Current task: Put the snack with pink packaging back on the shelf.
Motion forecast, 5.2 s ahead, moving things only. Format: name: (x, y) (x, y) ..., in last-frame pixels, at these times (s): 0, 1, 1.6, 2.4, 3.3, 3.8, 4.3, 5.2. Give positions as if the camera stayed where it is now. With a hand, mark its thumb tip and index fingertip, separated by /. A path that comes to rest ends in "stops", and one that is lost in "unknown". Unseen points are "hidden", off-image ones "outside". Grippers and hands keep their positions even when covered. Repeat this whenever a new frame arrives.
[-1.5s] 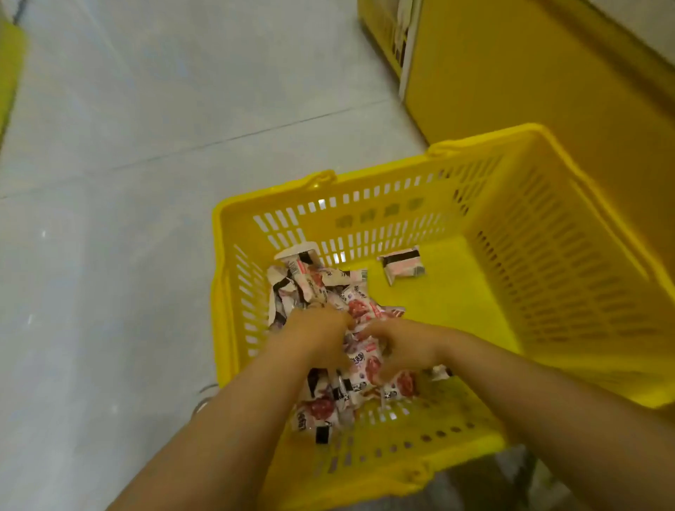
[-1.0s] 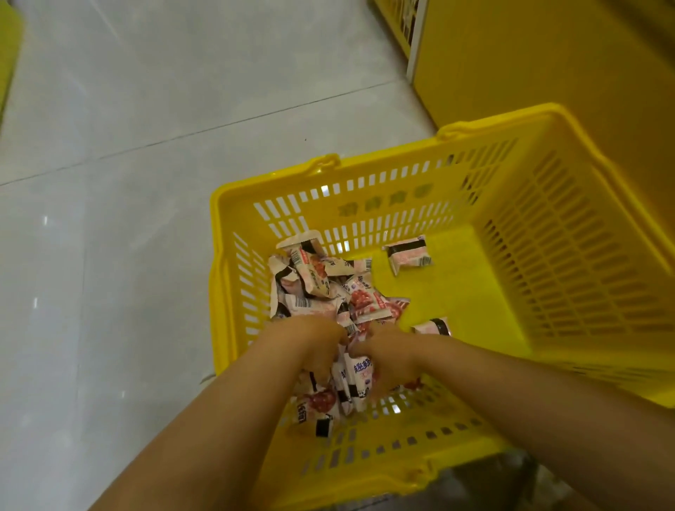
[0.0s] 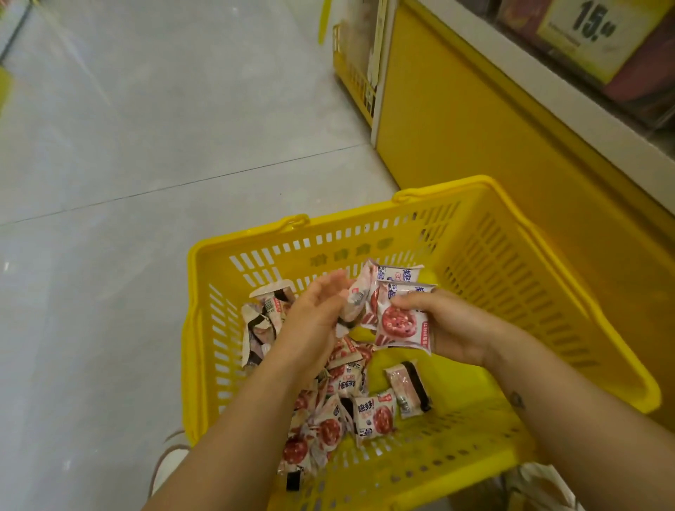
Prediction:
bunch of pink snack packets: (388, 306) (370, 295) (338, 296) (333, 290) (330, 287) (335, 288) (348, 276) hidden
small bunch of pink snack packets: (374, 415) (374, 415) (374, 415) (381, 402) (401, 377) (406, 333) (414, 339) hidden
left hand: (349, 294)/(356, 271) (349, 276)/(356, 280) (350, 283)/(310, 262) (341, 277)/(299, 256) (336, 273)/(298, 255) (341, 275)/(301, 256) (357, 261)/(312, 239) unknown
right hand: (386, 307)/(370, 299) (379, 292)/(368, 275) (384, 341)/(387, 332) (406, 420)/(391, 415) (398, 385)/(382, 366) (411, 339)/(405, 321) (419, 359)/(417, 323) unknown

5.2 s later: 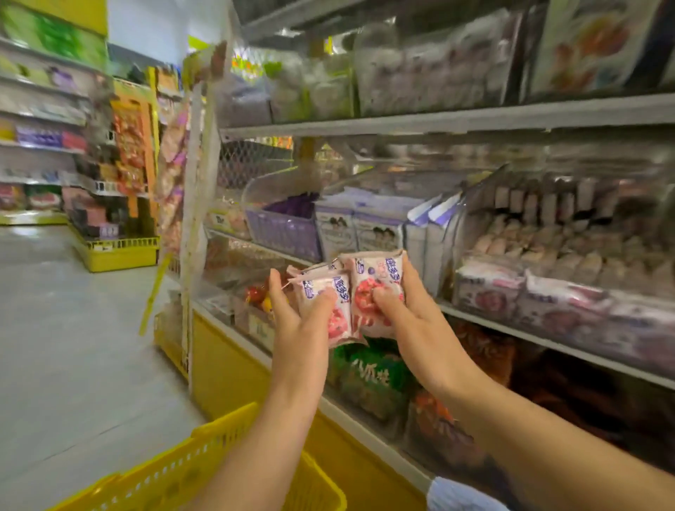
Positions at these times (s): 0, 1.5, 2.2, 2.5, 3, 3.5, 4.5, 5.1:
bunch of pink snack packets: (326, 308) (488, 183) (583, 184) (591, 196) (549, 216) (530, 213) (524, 173) (496, 200)
small bunch of pink snack packets: (377, 292) (603, 206) hidden hidden hidden hidden hidden hidden
left hand: (334, 289)/(275, 254) (496, 161)/(482, 150) (581, 163)/(619, 186) (575, 164)/(625, 182) (552, 188)/(568, 200) (533, 185)/(547, 195) (515, 146)/(529, 150) (471, 222)/(485, 206)
right hand: (372, 283)/(382, 236) (606, 222)/(593, 189) (599, 214)/(590, 136) (594, 223)/(581, 169) (670, 204)/outside (640, 218)/(632, 187) (532, 178)/(525, 150) (484, 210)/(493, 185)

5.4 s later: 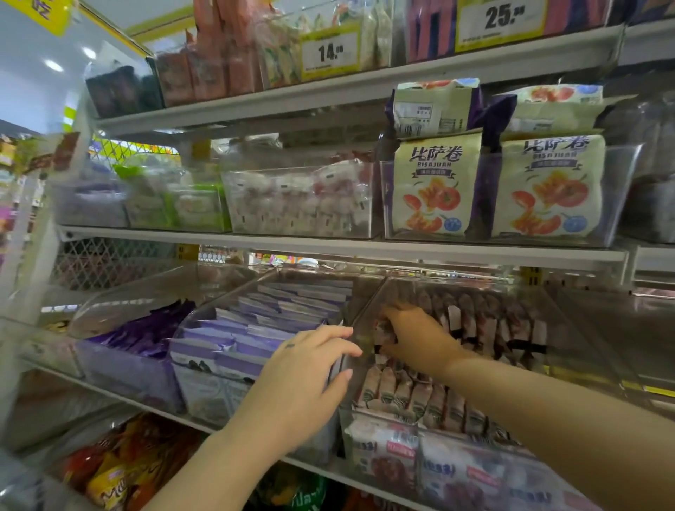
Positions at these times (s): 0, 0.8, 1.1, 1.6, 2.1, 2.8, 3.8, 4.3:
left hand: (353, 361)/(368, 343) outside outside outside unknown
right hand: (382, 342)/(374, 314) outside outside outside outside outside outside outside

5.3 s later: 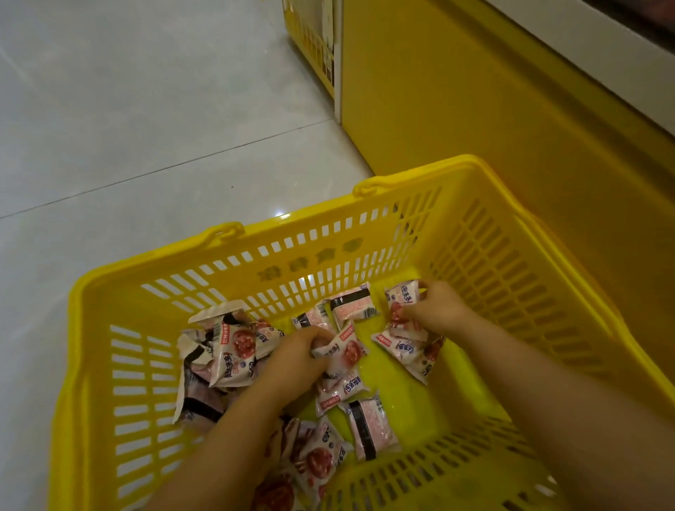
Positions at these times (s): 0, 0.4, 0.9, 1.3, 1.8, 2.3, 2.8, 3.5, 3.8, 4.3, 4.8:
bunch of pink snack packets: (340, 351) (339, 323) (353, 311) (354, 310) (328, 321) (326, 311) stops
small bunch of pink snack packets: (409, 350) (409, 350) (409, 350) (409, 350) (411, 348) (428, 356) (431, 360) (405, 372) (392, 355) (387, 355) (399, 344)
left hand: (331, 356)/(336, 339) (327, 325)/(333, 308) (347, 307)/(348, 296) (327, 284)/(347, 294) (324, 308)/(315, 297) (322, 300)/(308, 286) stops
right hand: (396, 315)/(402, 292) (373, 315)/(374, 286) (362, 297)/(358, 268) (348, 302)/(347, 291) (397, 348)/(401, 303) (386, 306)/(387, 296) (453, 355)/(437, 339) (422, 355)/(408, 337) (406, 344)/(391, 303) (393, 370)/(390, 347) (396, 333)/(393, 319)

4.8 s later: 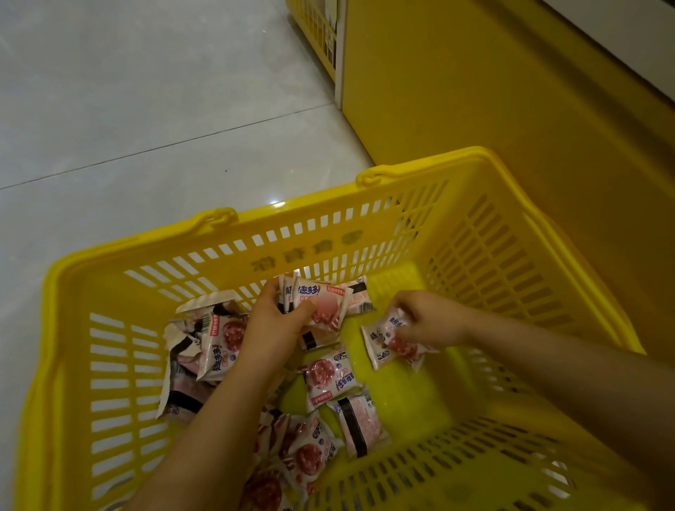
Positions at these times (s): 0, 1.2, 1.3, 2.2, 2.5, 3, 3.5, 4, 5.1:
small bunch of pink snack packets: (394, 339) (317, 383) (328, 377) (398, 390) (396, 355) (382, 355) (418, 346) hidden hidden
right hand: (392, 327)/(389, 314) (310, 415)/(317, 382) (324, 408)/(334, 385) (386, 386)/(356, 364) (401, 374)/(390, 345) (378, 371)/(384, 325) (407, 360)/(409, 341) unknown

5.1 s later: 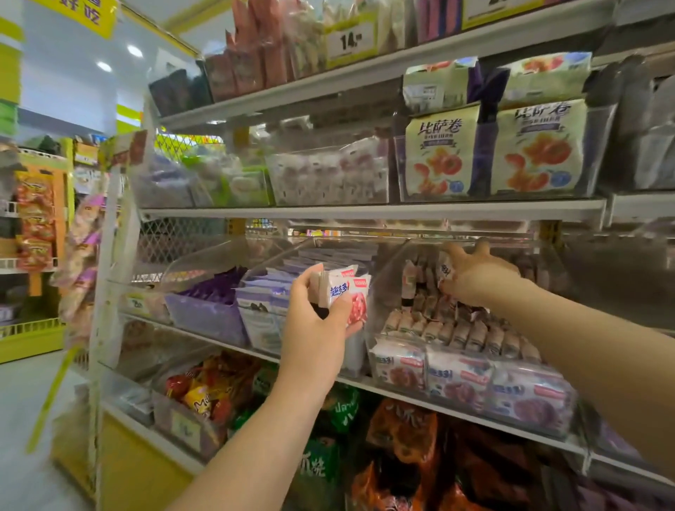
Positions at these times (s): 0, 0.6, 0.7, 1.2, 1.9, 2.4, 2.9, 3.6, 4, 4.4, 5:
bunch of pink snack packets: (346, 295) (347, 281) (346, 281) (353, 271) (461, 291) (447, 295) (446, 295) hidden hidden hidden hidden
small bunch of pink snack packets: (445, 274) (411, 286) (409, 284) (428, 283) hidden hidden hidden hidden hidden hidden hidden
left hand: (344, 289)/(325, 258) (348, 279)/(333, 252) (348, 280)/(332, 253) (353, 270)/(338, 243) (438, 303)/(452, 266) (432, 308)/(446, 277) (433, 306)/(442, 273) (157, 466)/(174, 453) outside outside outside
right hand: (443, 277)/(444, 241) (416, 311)/(400, 271) (411, 299)/(400, 263) (429, 290)/(416, 242) (476, 288)/(477, 262) (451, 304)/(450, 271) (455, 308)/(448, 280) (209, 472)/(207, 461) outside outside outside

